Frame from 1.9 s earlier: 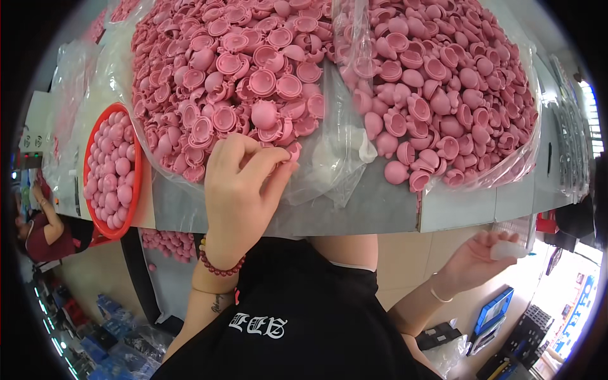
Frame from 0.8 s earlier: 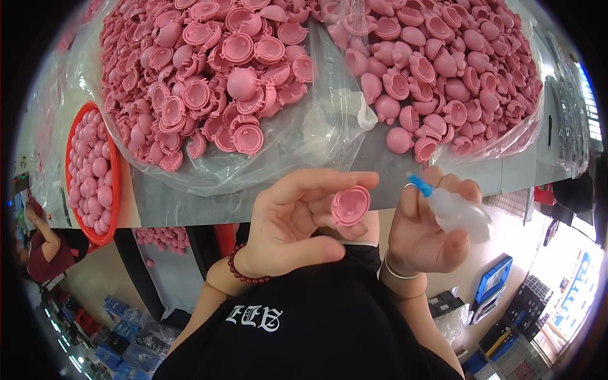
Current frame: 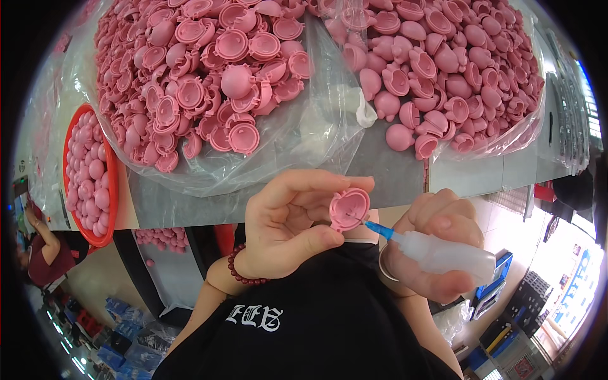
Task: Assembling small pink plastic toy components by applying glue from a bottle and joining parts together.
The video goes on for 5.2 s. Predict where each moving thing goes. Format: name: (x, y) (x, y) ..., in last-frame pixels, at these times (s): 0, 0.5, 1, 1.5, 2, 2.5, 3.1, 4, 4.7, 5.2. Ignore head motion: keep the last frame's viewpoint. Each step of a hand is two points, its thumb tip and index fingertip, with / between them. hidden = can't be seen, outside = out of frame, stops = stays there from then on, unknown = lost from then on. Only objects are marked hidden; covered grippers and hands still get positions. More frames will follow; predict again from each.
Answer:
translucent glue bottle with blue nozzle: (445, 256) (449, 247) (439, 257) (524, 175) (522, 166) (522, 166) (522, 166) (522, 166) (530, 181) (465, 193)
pink rimmed half shell: (350, 209) (354, 210) (344, 204) (335, 200) (340, 203) (333, 203) (352, 208) (352, 188) (316, 206) (295, 189)
pink domed half shell with ears: (427, 146) (427, 146) (427, 146) (427, 146) (437, 146) (399, 175) (378, 204) (357, 192) (291, 210) (273, 183)
left hand: (336, 240)/(340, 179) (350, 248)/(341, 177) (339, 235)/(334, 184) (327, 231)/(320, 166) (334, 234)/(325, 172) (329, 235)/(319, 172) (350, 234)/(352, 185) (359, 225)/(352, 169) (278, 255)/(333, 174) (235, 220)/(323, 162)
right hand: (465, 304)/(431, 225) (468, 293)/(437, 207) (452, 298)/(417, 225) (519, 174)/(530, 174) (410, 153)/(424, 131) (397, 186)/(409, 159) (357, 234)/(376, 183) (481, 204)/(505, 198) (538, 172)/(533, 163) (485, 206)/(452, 164)

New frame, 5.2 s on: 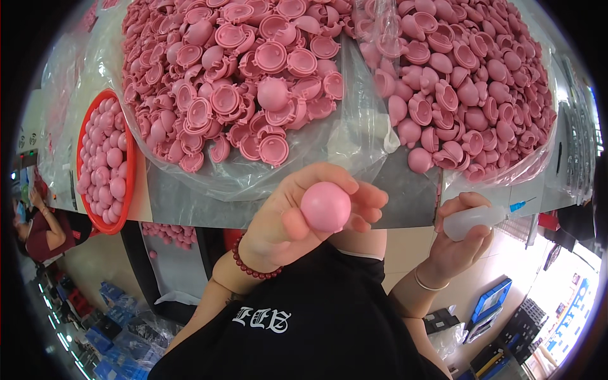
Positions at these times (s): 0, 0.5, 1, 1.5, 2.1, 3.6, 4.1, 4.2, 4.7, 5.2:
translucent glue bottle with blue nozzle: (473, 221) (513, 210) (509, 202) (507, 196) (504, 197) (504, 197) (502, 195) (501, 194) (510, 241) (430, 239)
pink rimmed half shell: (326, 206) (296, 222) (309, 199) (306, 203) (306, 208) hidden hidden hidden hidden hidden
pink domed half shell with ears: (326, 206) (297, 220) (307, 198) (300, 202) (311, 209) hidden hidden hidden hidden hidden
pink rimmed half shell: (274, 149) (274, 149) (274, 149) (274, 149) (274, 149) (274, 149) (276, 148) (271, 146) (283, 181) (373, 221)
left hand: (267, 229)/(351, 183) (248, 238)/(319, 203) (268, 215)/(324, 173) (254, 225)/(322, 179) (268, 248)/(318, 183) (99, 170)/(88, 152) (276, 162)/(273, 153) (270, 166)/(266, 154) (289, 195)/(273, 192) (366, 248)/(364, 212)
right hand: (489, 234)/(463, 192) (520, 203)/(513, 194) (516, 194)/(508, 184) (502, 183)/(506, 181) (409, 162)/(418, 143) (431, 208)/(448, 200) (519, 199)/(522, 188) (519, 200)/(519, 185) (522, 251)/(518, 217) (442, 259)/(415, 212)

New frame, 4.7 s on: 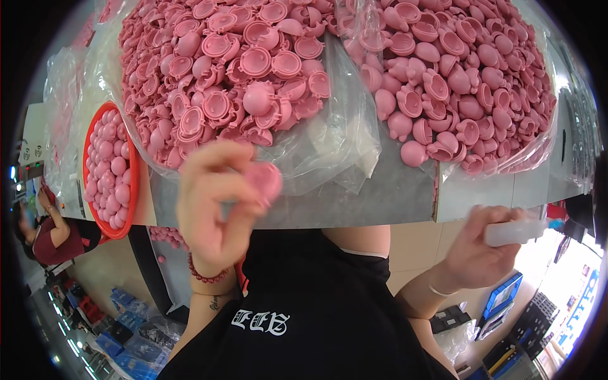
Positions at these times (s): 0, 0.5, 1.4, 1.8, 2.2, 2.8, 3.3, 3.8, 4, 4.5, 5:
translucent glue bottle with blue nozzle: (513, 232) (418, 234) (433, 281) (438, 278) (432, 279) (442, 273) (428, 282) (531, 203) (530, 191) (522, 188) (522, 188)
pink rimmed half shell: (263, 182) (358, 218) (357, 222) (359, 223) (357, 221) (356, 227) (347, 218) (347, 207) (339, 205) (332, 199) (335, 207)
pink domed half shell with ears: (413, 153) (413, 153) (413, 153) (413, 153) (413, 153) (413, 153) (413, 153) (413, 153) (413, 153) (396, 183) (391, 162)
left hand: (272, 196)/(256, 194) (354, 246)/(350, 209) (343, 251)/(359, 196) (354, 248)/(357, 186) (344, 247)/(360, 191) (351, 252)/(355, 191) (335, 246)/(347, 196) (332, 234)/(349, 175) (325, 233)/(339, 174) (318, 224)/(326, 165) (324, 235)/(329, 174)
right hand: (526, 242)/(521, 206) (432, 255)/(404, 206) (428, 341)/(417, 249) (444, 327)/(430, 245) (432, 337)/(418, 247) (452, 322)/(435, 232) (431, 320)/(415, 248) (535, 202)/(545, 205) (527, 189)/(545, 202) (395, 190)/(396, 179) (396, 174)/(412, 149)

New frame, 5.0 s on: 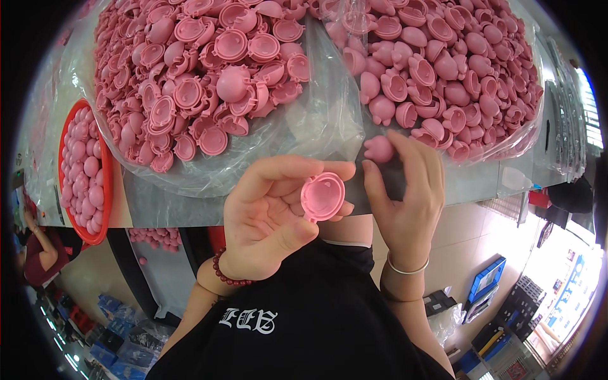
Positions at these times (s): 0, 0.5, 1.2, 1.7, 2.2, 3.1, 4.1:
translucent glue bottle with blue nozzle: (515, 179) (515, 179) (515, 179) (515, 179) (521, 180) (481, 183) (504, 178)
pink rimmed half shell: (323, 197) (329, 193) (340, 193) (327, 190) (291, 219) (261, 198) (269, 201)
pink domed half shell with ears: (379, 149) (383, 180) (328, 203) (318, 195) (260, 225) (233, 195) (262, 204)
crumpled white tissue: (351, 143) (351, 143) (351, 143) (351, 143) (351, 143) (351, 143) (410, 159)
left hand: (312, 227)/(316, 162) (324, 222)/(326, 162) (347, 245)/(339, 172) (339, 225)/(334, 173) (266, 263)/(313, 177) (216, 229)/(281, 173) (258, 259)/(278, 169)
right hand: (382, 162)/(400, 137) (382, 197)/(397, 156) (348, 213)/(347, 198) (522, 224)/(529, 225) (519, 171)/(524, 171) (489, 181)/(485, 165) (391, 168)/(407, 164)

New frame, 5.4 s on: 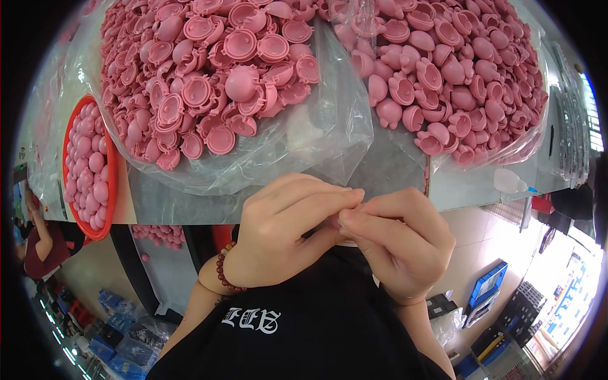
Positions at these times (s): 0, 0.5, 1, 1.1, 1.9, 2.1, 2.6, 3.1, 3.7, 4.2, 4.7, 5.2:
translucent glue bottle with blue nozzle: (509, 181) (509, 181) (509, 181) (509, 181) (509, 181) (509, 181) (511, 186) (411, 248) (446, 262) (421, 278) (431, 272) (432, 273)
pink rimmed half shell: (168, 160) (168, 160) (168, 160) (168, 160) (168, 160) (168, 160) (160, 163) (327, 208) (346, 217) (350, 212) (350, 217) (342, 211)
crumpled white tissue: hidden (369, 243) (388, 172) (375, 164) (378, 139) stops
left hand: (347, 226)/(352, 196) (356, 258)/(351, 212) (341, 283)/(339, 209) (340, 279)/(333, 205) (78, 176)/(63, 176) (79, 184)/(61, 180) (183, 169)/(168, 160) (319, 233)/(318, 210) (337, 243)/(345, 173) (336, 243)/(347, 182) (343, 250)/(343, 182) (330, 242)/(339, 185)
right hand: (350, 222)/(356, 219) (355, 244)/(371, 234) (397, 187)/(408, 176) (387, 174)/(391, 166) (524, 192)/(533, 196) (521, 176)/(526, 173) (504, 174)/(510, 168) (439, 269)/(387, 212) (452, 301)/(448, 215) (411, 336)/(406, 247) (431, 333)/(422, 235) (436, 320)/(420, 241)

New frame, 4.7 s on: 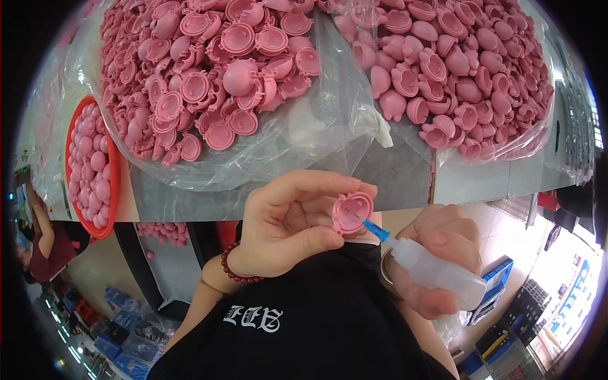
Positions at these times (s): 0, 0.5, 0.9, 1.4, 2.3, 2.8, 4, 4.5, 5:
translucent glue bottle with blue nozzle: (437, 273) (438, 273) (522, 208) (526, 176) stops
pink rimmed half shell: (352, 213) (344, 207) (348, 203) (342, 205) (342, 213) (352, 198) (371, 206) (377, 215) (375, 217)
pink domed half shell with ears: (434, 136) (434, 136) (434, 136) (434, 136) (403, 171) (398, 168) (382, 204) (372, 202) (371, 206)
left hand: (345, 247)/(345, 176) (332, 238)/(341, 179) (327, 222)/(346, 158) (323, 233)/(339, 164) (329, 241)/(334, 171) (342, 229)/(345, 167) (369, 229)/(373, 177) (371, 230)/(366, 171) (370, 232)/(371, 187)
right hand: (436, 335)/(428, 232) (442, 321)/(425, 238) (532, 218)/(538, 197) (520, 182)/(540, 197) (419, 161)/(420, 163) (403, 183)/(415, 157) (370, 225)/(392, 185) (368, 218)/(388, 184) (374, 225)/(385, 194)

